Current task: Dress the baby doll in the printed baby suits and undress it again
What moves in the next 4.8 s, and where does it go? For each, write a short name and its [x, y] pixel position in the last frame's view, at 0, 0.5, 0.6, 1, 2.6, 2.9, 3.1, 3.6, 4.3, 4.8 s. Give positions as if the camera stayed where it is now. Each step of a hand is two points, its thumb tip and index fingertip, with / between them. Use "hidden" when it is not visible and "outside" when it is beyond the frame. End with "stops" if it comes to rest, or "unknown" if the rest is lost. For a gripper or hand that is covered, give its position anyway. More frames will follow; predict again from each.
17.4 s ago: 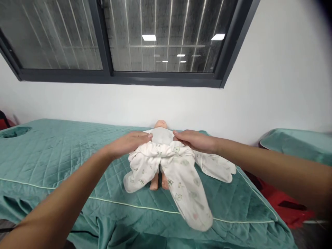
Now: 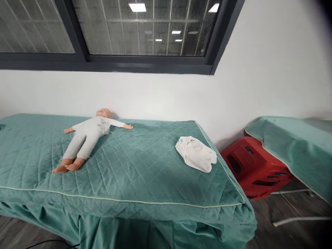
white printed baby pants: hidden hidden hidden hidden hidden hidden [167, 144] [165, 144] [198, 156] [198, 149]
white printed baby shirt: [197, 154] [197, 154] [197, 154] [197, 154] [151, 151] [148, 153] [146, 161] [142, 161] [144, 158] [145, 158]

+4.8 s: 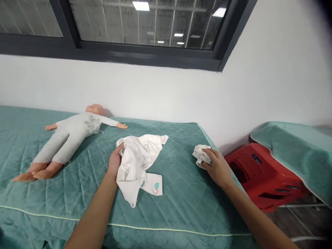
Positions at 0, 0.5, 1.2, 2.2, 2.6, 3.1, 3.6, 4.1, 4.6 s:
white printed baby pants: [202, 156] [212, 160] stops
white printed baby shirt: [138, 165] [136, 165] [140, 164] [164, 149] [158, 160] [151, 164] [151, 164] [152, 160] [153, 160]
left hand: [127, 144]/[129, 143] [127, 143]/[129, 143] [119, 153]/[112, 145] [112, 125]/[119, 116] [112, 126]/[109, 125] [143, 152]/[144, 151] [146, 145]/[140, 135] [143, 145]/[141, 135] [143, 145]/[140, 134]
right hand: [201, 162]/[200, 151] [171, 166]/[170, 161] [161, 137]/[159, 135] [206, 128]/[193, 126] [199, 133]/[193, 129] [161, 150]/[157, 147] [154, 147]/[157, 143] [162, 145]/[163, 133] [160, 141]/[162, 139]

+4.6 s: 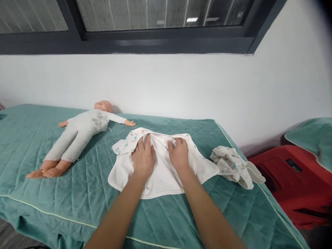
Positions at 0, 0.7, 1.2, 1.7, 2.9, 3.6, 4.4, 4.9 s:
white printed baby shirt: [162, 165] [163, 156] [163, 150] [162, 149] [161, 148] [160, 145] [157, 147] [159, 148]
left hand: [150, 146]/[147, 134] [155, 139]/[153, 129] [156, 135]/[154, 130] [154, 132]/[152, 126] [154, 133]/[150, 127] [155, 151]/[154, 146] [131, 148]/[130, 145] [117, 135]/[118, 136]
right hand: [170, 142]/[173, 139] [171, 143]/[179, 134] [171, 139]/[177, 133] [169, 136]/[164, 131] [162, 135]/[168, 128] [163, 156]/[166, 147] [167, 161]/[170, 168] [142, 128]/[145, 127]

